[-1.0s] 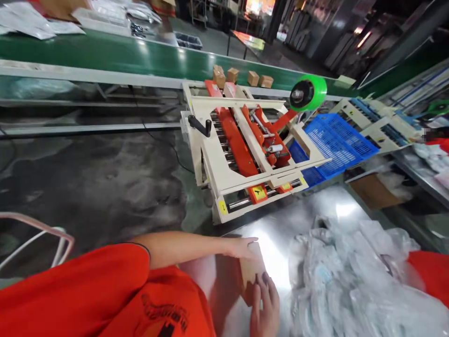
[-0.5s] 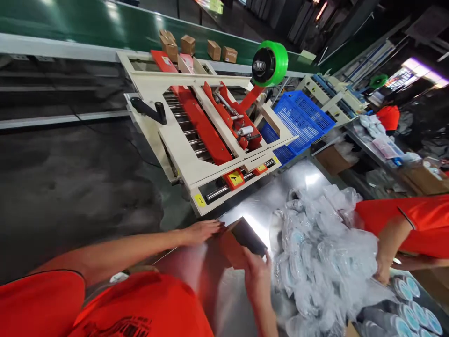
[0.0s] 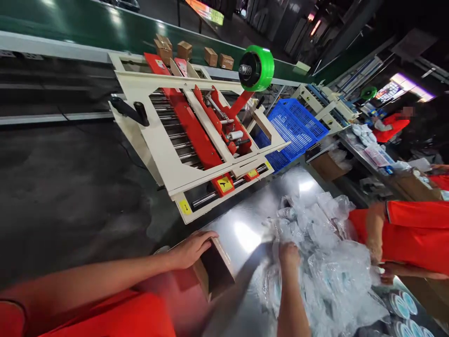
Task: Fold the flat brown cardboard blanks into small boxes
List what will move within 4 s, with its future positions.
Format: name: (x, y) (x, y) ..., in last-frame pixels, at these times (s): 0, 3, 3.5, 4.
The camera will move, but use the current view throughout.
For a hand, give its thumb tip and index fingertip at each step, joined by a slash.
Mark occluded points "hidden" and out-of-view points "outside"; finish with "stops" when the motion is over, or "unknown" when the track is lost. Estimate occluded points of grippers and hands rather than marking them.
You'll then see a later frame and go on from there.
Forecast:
small brown cardboard box: (214, 268) (221, 274) (229, 269) (224, 270)
bubble-wrapped round container: (288, 240) (219, 271) hidden hidden
left hand: (210, 241)/(219, 238) (228, 246)/(226, 247) (218, 274)/(220, 261) unknown
right hand: (283, 238)/(288, 243) (229, 288)/(227, 300) (226, 286)/(225, 274) (217, 291)/(228, 271)

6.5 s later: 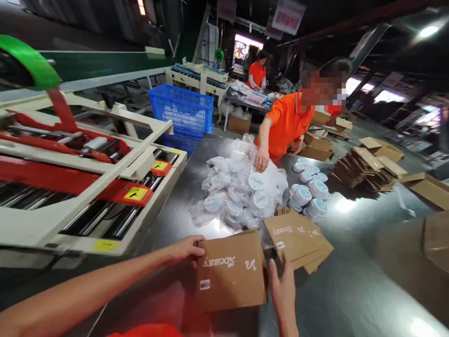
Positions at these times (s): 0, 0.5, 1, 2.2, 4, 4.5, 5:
small brown cardboard box: (230, 271) (202, 275) (154, 245) (165, 261) (179, 242) (186, 244) (186, 247)
right hand: (271, 260)/(279, 254) (228, 244)/(240, 240) (150, 255)/(180, 227) (176, 235)/(177, 242) unknown

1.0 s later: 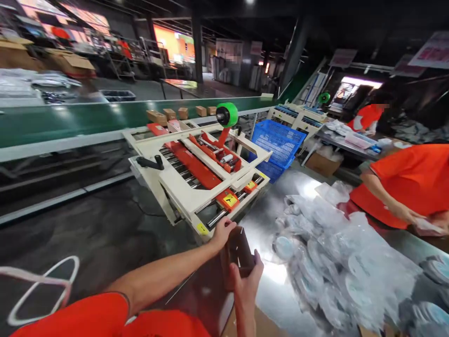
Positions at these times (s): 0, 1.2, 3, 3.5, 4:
small brown cardboard box: (237, 256) (236, 276) (252, 266) (254, 271) (252, 274)
right hand: (234, 263)/(256, 251) (253, 258)/(247, 263) unknown

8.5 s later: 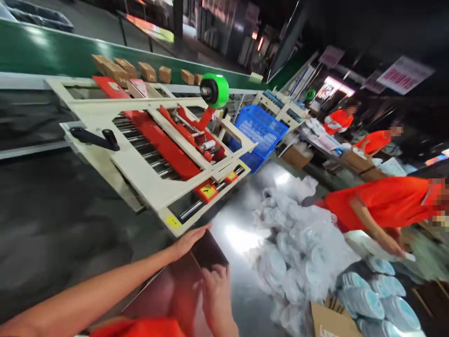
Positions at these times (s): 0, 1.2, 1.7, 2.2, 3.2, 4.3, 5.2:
small brown cardboard box: (208, 259) (220, 273) (219, 277) (231, 276) (224, 281) (234, 226) hidden
small brown cardboard box: (333, 324) (333, 324) (333, 324) (333, 324) hidden hidden outside
right hand: (202, 286)/(196, 277) (214, 264)/(207, 262) (224, 299)/(238, 274) (234, 276)/(243, 267) (228, 287)/(231, 274) (234, 234)/(241, 224) outside

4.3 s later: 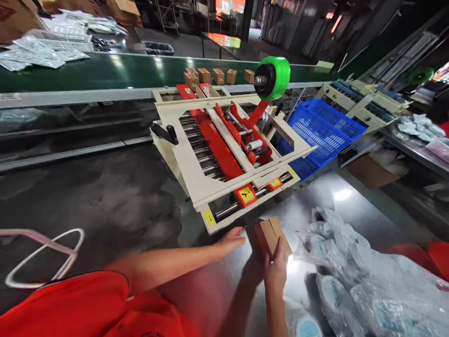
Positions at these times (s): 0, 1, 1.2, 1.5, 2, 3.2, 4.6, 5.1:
small brown cardboard box: hidden outside outside outside (245, 296) (232, 283) (241, 312) (235, 320)
left hand: (241, 241)/(239, 231) outside outside (243, 323)/(253, 310) (249, 267)/(254, 261) (232, 255)/(239, 250) (247, 267)/(244, 264) (246, 267)/(242, 270)
right hand: (268, 250)/(279, 241) outside unknown

